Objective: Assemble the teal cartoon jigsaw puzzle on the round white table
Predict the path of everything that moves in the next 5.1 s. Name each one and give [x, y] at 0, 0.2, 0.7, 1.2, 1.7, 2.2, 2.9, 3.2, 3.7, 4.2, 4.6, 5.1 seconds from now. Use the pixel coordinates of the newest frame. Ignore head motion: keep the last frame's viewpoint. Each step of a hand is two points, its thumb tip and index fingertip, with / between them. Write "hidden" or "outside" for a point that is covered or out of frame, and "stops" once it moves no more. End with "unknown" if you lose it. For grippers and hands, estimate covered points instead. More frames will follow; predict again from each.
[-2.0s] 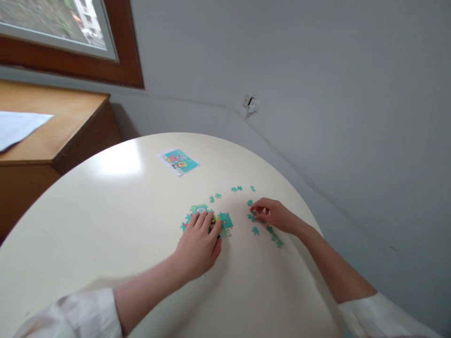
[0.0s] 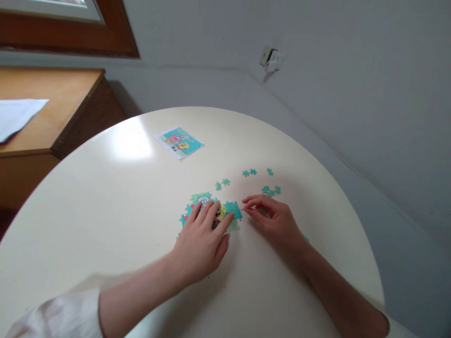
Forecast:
partly assembled teal cartoon jigsaw: [211, 214] [211, 214] [211, 214] [211, 214] [211, 214] [211, 214] [211, 214] [212, 216] [215, 228] [219, 238] stops
small teal jigsaw piece: [243, 207] [242, 214] [239, 219] [238, 220] [240, 218] [240, 218] [240, 218] [240, 219] [245, 230] [250, 241] stops
small teal jigsaw piece: [265, 210] [265, 210] [265, 210] [265, 210] [265, 210] [265, 210] [265, 210] [263, 210] [259, 203] [242, 215] stops
left hand: [226, 235]/[231, 215] [225, 234]/[232, 214] [226, 234]/[232, 215] [226, 234]/[232, 215] [229, 237]/[235, 219] [229, 239]/[238, 224] [230, 236]/[227, 208] [229, 237]/[227, 209] [232, 244]/[233, 222] [238, 257]/[240, 230] stops
right hand: [246, 208]/[246, 210] [244, 212]/[244, 214] [241, 219]/[240, 222] [240, 220]/[241, 222] [244, 213]/[248, 217] [273, 205]/[272, 204] [266, 211]/[266, 211] [265, 212]/[265, 211] [261, 204]/[260, 204] [243, 216]/[239, 216] stops

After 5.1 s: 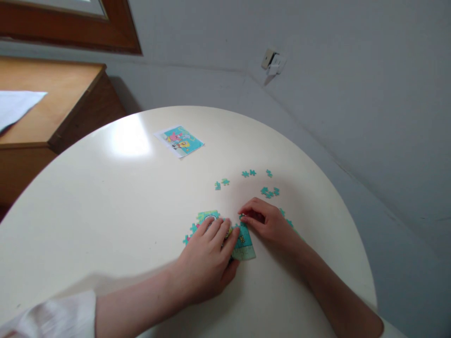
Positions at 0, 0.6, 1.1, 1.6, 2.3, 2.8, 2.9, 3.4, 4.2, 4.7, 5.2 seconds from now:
small teal jigsaw piece: [270, 194] [270, 194] [270, 194] [270, 195] [269, 196] [246, 202] [237, 209] [232, 220] [230, 222] stops
left hand: [236, 258]/[239, 231] [236, 259]/[239, 231] [236, 258]/[239, 231] [236, 258]/[239, 231] [237, 258]/[240, 231] [236, 257]/[236, 238] [234, 259]/[235, 239] [232, 261]/[234, 238] [230, 262]/[234, 238] stops
right hand: [242, 217]/[240, 217] [243, 217]/[243, 218] [270, 193]/[269, 187] [268, 195]/[270, 194] [268, 197]/[267, 196] [250, 203]/[249, 203] [243, 208]/[242, 209] [233, 218]/[233, 219] [231, 219]/[231, 219] [230, 219]/[228, 218] [231, 218]/[228, 212]

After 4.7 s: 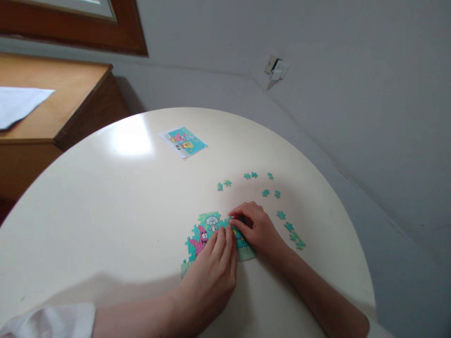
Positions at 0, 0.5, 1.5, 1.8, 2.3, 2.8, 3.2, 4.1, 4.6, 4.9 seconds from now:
right hand: [231, 221]/[229, 219] [233, 219]/[230, 213] [268, 199]/[265, 199] [277, 196]/[273, 195] [277, 195]/[270, 190] [273, 197]/[267, 192] [271, 198]/[264, 194] [227, 192]/[224, 190] [220, 189]/[220, 184] [219, 190]/[222, 188]

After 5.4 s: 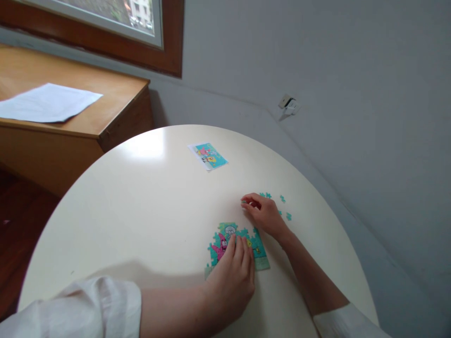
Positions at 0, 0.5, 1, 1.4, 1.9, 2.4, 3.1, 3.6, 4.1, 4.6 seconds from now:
small green-teal jigsaw piece: hidden hidden [304, 259] [304, 259] [304, 259] [302, 257] [281, 234] [244, 225] [238, 225] [237, 225]
right hand: [243, 205]/[241, 203] [239, 207]/[238, 198] [286, 215]/[285, 214] [306, 252]/[306, 250] [302, 262]/[305, 261] [300, 260]/[301, 257] [282, 238]/[278, 236] [246, 225]/[242, 225] [243, 225]/[236, 226] [243, 226]/[236, 226]

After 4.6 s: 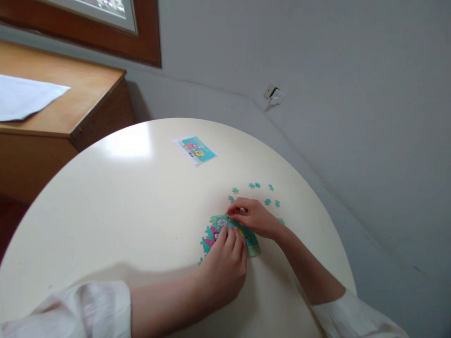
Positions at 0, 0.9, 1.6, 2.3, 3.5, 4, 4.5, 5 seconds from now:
small green-teal jigsaw piece: [228, 216] [228, 216] [228, 216] [229, 214] [208, 219] stops
right hand: [234, 216]/[227, 217] [234, 216]/[226, 218] [234, 217]/[227, 217] [233, 215]/[229, 215] [212, 220]/[206, 223] stops

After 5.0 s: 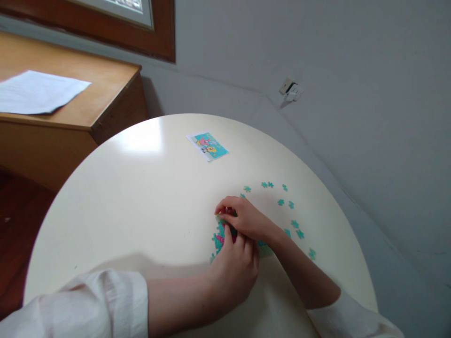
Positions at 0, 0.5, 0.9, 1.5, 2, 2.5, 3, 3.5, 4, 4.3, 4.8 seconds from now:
small green-teal jigsaw piece: [312, 253] [312, 253] [312, 253] [312, 253] [312, 253] [312, 253] [312, 250] [264, 213] [242, 214] stops
right hand: [222, 216]/[217, 218] [232, 209]/[234, 206] [277, 218]/[277, 217] [290, 218]/[286, 218] [306, 218]/[300, 219] [312, 256]/[313, 252] [311, 253]/[313, 253] [262, 217]/[262, 214] [243, 216]/[242, 216] [242, 216]/[242, 216] [244, 216]/[242, 211]

